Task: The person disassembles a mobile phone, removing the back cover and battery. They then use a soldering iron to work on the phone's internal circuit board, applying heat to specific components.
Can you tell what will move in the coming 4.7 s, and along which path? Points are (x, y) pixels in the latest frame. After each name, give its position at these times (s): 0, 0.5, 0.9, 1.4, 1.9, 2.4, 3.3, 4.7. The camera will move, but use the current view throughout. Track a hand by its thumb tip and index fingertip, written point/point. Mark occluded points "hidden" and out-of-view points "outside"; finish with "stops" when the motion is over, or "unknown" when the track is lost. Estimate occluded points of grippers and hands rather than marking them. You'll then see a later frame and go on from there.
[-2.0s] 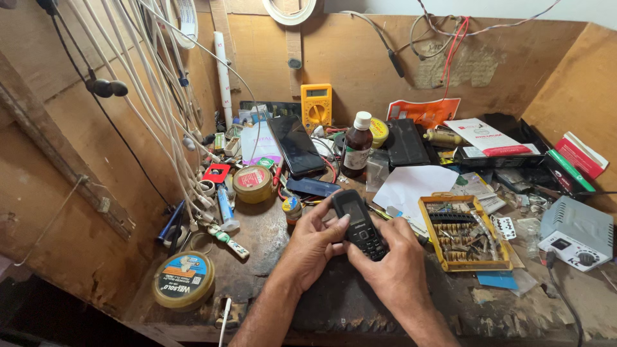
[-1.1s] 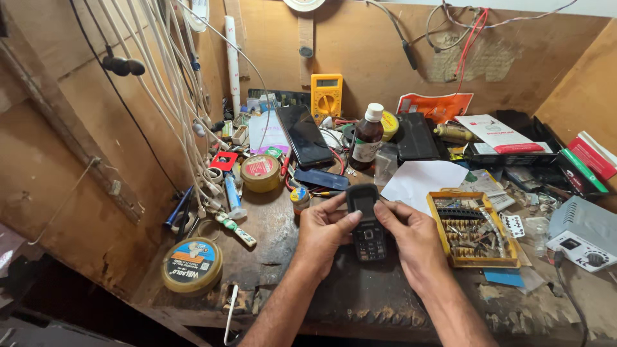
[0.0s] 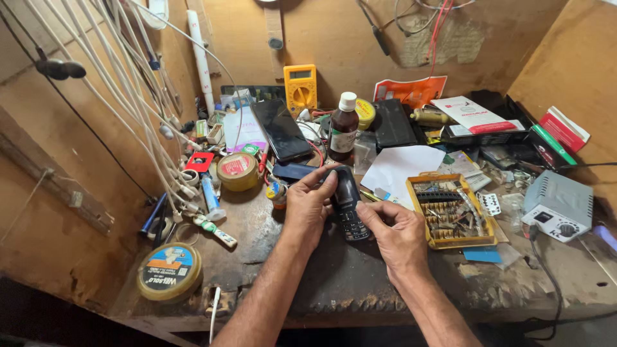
black keypad phone body: (347, 203) (347, 191) (338, 198) (344, 196) (340, 190) (347, 198) (348, 196) (339, 186)
black phone front cover: (347, 203) (344, 191) hidden hidden hidden (344, 198) (345, 196) (336, 186)
left hand: (334, 175)/(339, 165) (352, 190)/(338, 166) (333, 185)/(336, 171) (338, 187)/(339, 172) (351, 189)/(328, 165) (348, 189)/(334, 163) (349, 189)/(339, 159) (340, 182)/(330, 151)
right hand: (359, 209)/(358, 209) (358, 212)/(362, 199) (359, 211)/(362, 196) (358, 217)/(359, 203) (356, 215)/(365, 202) (364, 220)/(360, 202) (362, 218)/(358, 197) (352, 208)/(349, 187)

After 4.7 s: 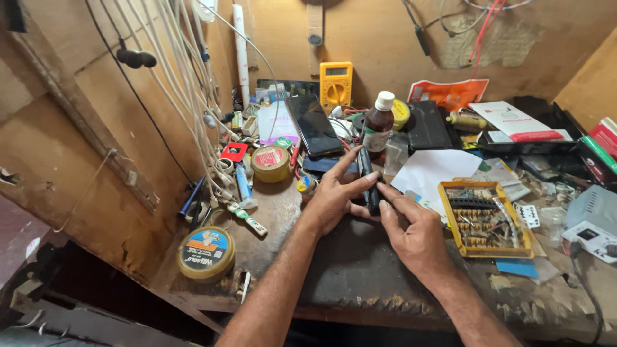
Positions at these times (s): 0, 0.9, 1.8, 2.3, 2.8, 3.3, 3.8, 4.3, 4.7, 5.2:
right hand: (383, 205)/(381, 184) (379, 204)/(377, 186) (376, 196)/(376, 187) (377, 189)/(376, 184) (375, 180)/(377, 179) (375, 183)/(374, 178) (375, 170)/(372, 151) (373, 158)/(370, 153) (373, 168)/(370, 158) (372, 161)/(372, 157)

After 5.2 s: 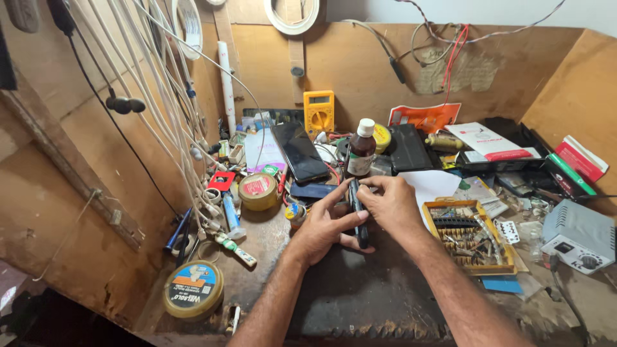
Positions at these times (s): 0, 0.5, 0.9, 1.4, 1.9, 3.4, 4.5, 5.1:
black keypad phone body: (359, 214) (354, 209) (361, 207) (358, 212) (359, 213) (358, 214) (367, 217) (384, 218)
black phone front cover: (357, 214) (354, 209) (361, 207) (357, 212) (358, 213) (355, 213) (357, 214) (343, 214)
left hand: (362, 214)/(354, 180) (346, 209)/(346, 177) (348, 194)/(356, 179) (359, 206)/(346, 181) (361, 208)/(347, 182) (348, 200)/(350, 180) (351, 204)/(352, 183) (335, 195)/(334, 181)
right hand: (361, 187)/(360, 184) (377, 229)/(374, 220) (368, 229)/(376, 215) (376, 238)/(374, 223) (373, 241)/(375, 224) (366, 214)/(372, 222) (372, 223)/(364, 220) (403, 220)/(389, 213)

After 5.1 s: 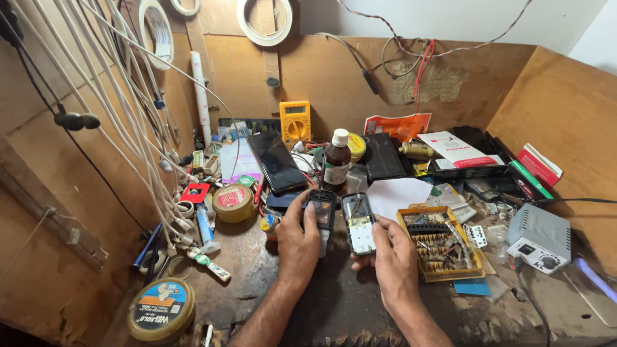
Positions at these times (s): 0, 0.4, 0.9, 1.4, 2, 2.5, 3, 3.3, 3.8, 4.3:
black keypad phone body: (360, 224) (358, 222) (356, 216) (356, 218) (324, 224) (324, 239) (338, 238) stops
black phone front cover: (320, 222) (302, 228) (238, 205) (250, 208) (237, 220) stops
thin black and yellow tool: (328, 200) (328, 200) (328, 200) (328, 200) (328, 200) (328, 200) (328, 200) (298, 210) (309, 203) (337, 202)
left hand: (310, 204)/(309, 190) (293, 220)/(284, 197) (234, 200)/(224, 170) (238, 191)/(230, 169) (333, 243)/(308, 213) (319, 262)/(306, 227) (328, 259)/(320, 227) (328, 258)/(320, 226) (326, 255)/(319, 228) (274, 232)/(259, 205)
right hand: (377, 225)/(364, 219) (377, 224)/(366, 212) (363, 232)/(368, 209) (361, 234)/(368, 209) (354, 246)/(344, 233) (377, 240)/(387, 233) (361, 212)/(363, 206) (327, 217)/(327, 205) (357, 209)/(344, 198) (367, 213)/(357, 221)

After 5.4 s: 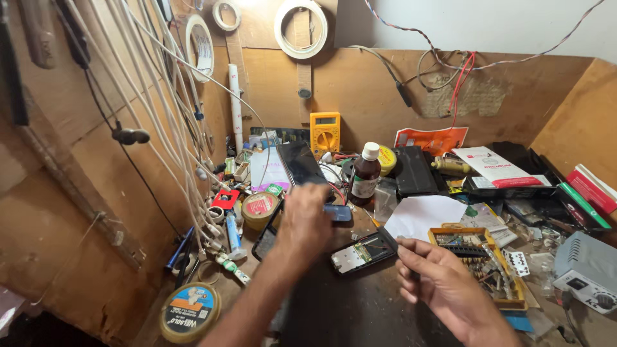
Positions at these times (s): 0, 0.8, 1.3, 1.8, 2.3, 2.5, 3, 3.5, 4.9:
black keypad phone body: (363, 254) (359, 242) (359, 244) (358, 245) (358, 244) (356, 245) (356, 246) (346, 250) (346, 250)
small flux jar: hidden (298, 242) (298, 242) (298, 242) (298, 242) (298, 242) (298, 242) (299, 241) (311, 244)
thin black and yellow tool: (388, 238) (373, 257) (372, 257) (372, 258) (371, 259) (372, 263) (376, 268) (381, 262) (338, 252)
left hand: (325, 213)/(328, 192) (352, 261)/(342, 231) unknown
right hand: (405, 250)/(396, 250) (382, 268)/(384, 253) (385, 269)/(385, 254) (384, 271)/(386, 254) (380, 271)/(380, 253) (383, 275)/(382, 256) (388, 280)/(387, 260) (388, 270)/(391, 255) (332, 250)/(331, 241)

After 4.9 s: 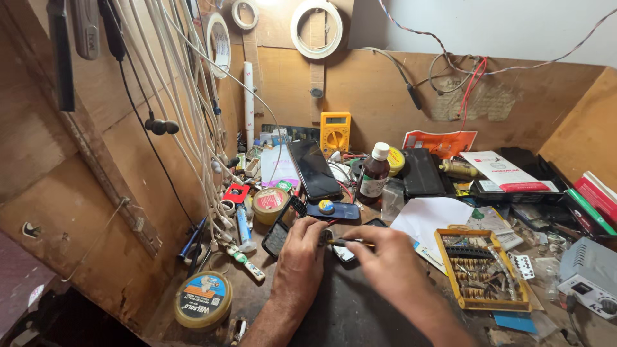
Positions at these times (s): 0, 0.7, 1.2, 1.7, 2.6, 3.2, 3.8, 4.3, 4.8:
black keypad phone body: (355, 243) (355, 243) (370, 239) (369, 240) (367, 239) (366, 237) (377, 244) stops
thin black and yellow tool: (353, 243) (393, 248) (389, 250) (390, 250) (395, 256) (384, 210) (375, 209) stops
left hand: (322, 245)/(322, 223) (327, 239)/(319, 211) (359, 257)/(352, 227) (359, 258)/(354, 227) (358, 258)/(352, 228) (361, 259)/(351, 226) (378, 261)/(371, 232) (586, 292)/(614, 280) (593, 292)/(603, 287)
right hand: (346, 242)/(344, 234) (408, 254)/(398, 259) (397, 253)/(397, 248) (399, 256)/(402, 248) (403, 266)/(406, 258) (393, 216)/(396, 209) (428, 231)/(435, 223) outside outside

